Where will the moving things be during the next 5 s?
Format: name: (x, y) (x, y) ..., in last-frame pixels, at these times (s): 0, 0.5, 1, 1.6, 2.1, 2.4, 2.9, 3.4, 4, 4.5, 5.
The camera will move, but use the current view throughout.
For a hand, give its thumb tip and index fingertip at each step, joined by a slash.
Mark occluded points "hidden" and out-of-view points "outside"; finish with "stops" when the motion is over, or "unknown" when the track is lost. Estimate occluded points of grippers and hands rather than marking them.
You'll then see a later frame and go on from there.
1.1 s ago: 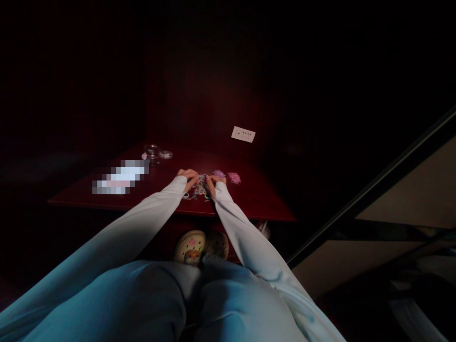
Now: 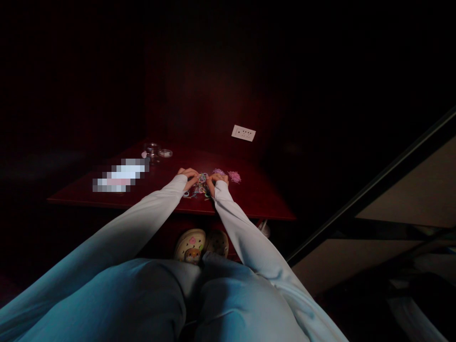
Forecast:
small pink hair tie: hidden hidden (202, 178) (202, 178) (204, 179) (203, 179) (203, 179) (235, 173) (231, 175) hidden hidden
left hand: (198, 176)/(197, 182) (201, 177)/(199, 186) (200, 177)/(198, 183) (199, 178)/(197, 182) (199, 177)/(198, 182) (199, 177)/(199, 183) (200, 179)/(199, 184) (199, 174)/(198, 180) (197, 174)/(198, 179) (191, 169)/(192, 172) (193, 169)/(195, 174)
right hand: (204, 176)/(205, 184) (205, 175)/(204, 181) (205, 176)/(203, 182) (203, 176)/(203, 182) (208, 177)/(207, 179) (206, 178)/(205, 179) (204, 179)/(205, 181) (239, 169)/(233, 172) (225, 173)/(226, 176) (211, 170)/(207, 170) (204, 163)/(196, 170)

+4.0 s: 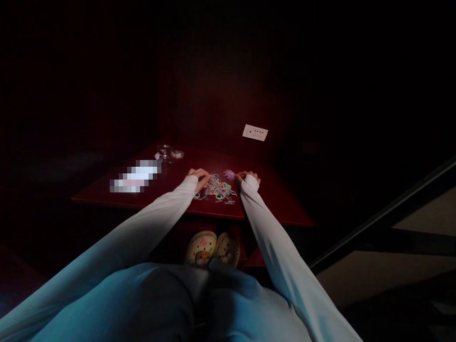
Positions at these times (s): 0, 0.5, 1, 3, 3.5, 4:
pile of multicolored hair ties: (216, 188) (211, 187) (210, 186) (212, 188) (208, 187) (206, 187)
left hand: (208, 175)/(209, 180) (202, 170)/(203, 173) (203, 169)/(206, 174) (204, 165)/(208, 175) (202, 178)/(203, 180) (203, 178)/(205, 180)
right hand: (236, 174)/(237, 177) (221, 171)/(218, 171) (214, 163)/(207, 171) (230, 177)/(225, 185) (207, 192)/(207, 190) (204, 189)/(204, 189)

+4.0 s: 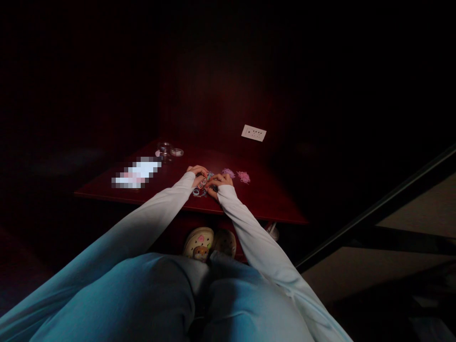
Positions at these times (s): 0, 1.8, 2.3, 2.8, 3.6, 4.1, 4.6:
left hand: (203, 177)/(204, 179) (214, 184)/(216, 182) (214, 183)/(214, 185) (214, 184)/(212, 187) (215, 179)/(211, 184) stops

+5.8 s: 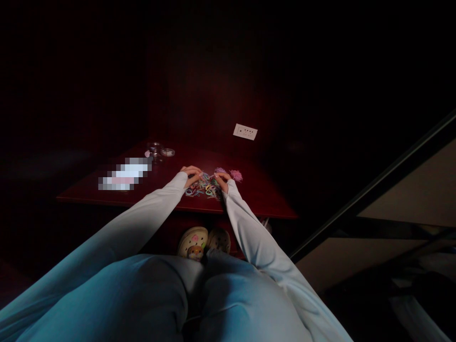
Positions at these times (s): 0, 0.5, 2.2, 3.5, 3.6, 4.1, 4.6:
small pink hair tie: (215, 175) (230, 174) hidden hidden hidden hidden hidden
left hand: (201, 175)/(200, 180) (200, 174)/(200, 182) (192, 161)/(197, 177) (192, 157)/(198, 177) (193, 158)/(198, 177) (205, 179)/(201, 184) (202, 177)/(201, 181)
right hand: (213, 173)/(212, 177) (229, 170)/(228, 174) (209, 175)/(206, 177) (196, 188)/(198, 189) (197, 187)/(199, 188) (205, 179)/(207, 182) (211, 175)/(210, 179)

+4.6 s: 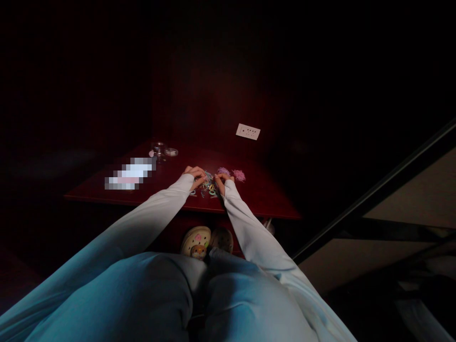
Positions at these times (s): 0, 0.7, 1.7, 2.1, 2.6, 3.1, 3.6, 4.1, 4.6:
small pink hair tie: (212, 178) (209, 181) (234, 172) hidden hidden hidden hidden hidden hidden
left hand: (205, 177)/(204, 181) (207, 180)/(203, 184) (197, 177)/(204, 177) (201, 178)/(207, 182) (189, 176)/(197, 177) (193, 176)/(199, 179) stops
right hand: (214, 175)/(213, 179) (209, 178)/(210, 185) (232, 168)/(231, 174) unknown

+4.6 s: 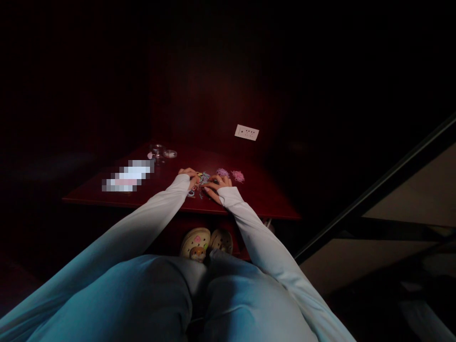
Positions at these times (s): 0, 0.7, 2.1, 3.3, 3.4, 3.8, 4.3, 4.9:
left hand: (195, 178)/(197, 183) (196, 178)/(197, 184) (195, 178)/(196, 184) (194, 178)/(197, 183) (195, 177)/(198, 182) (198, 179)/(199, 182) (201, 181)/(200, 181) (205, 181)/(202, 180)

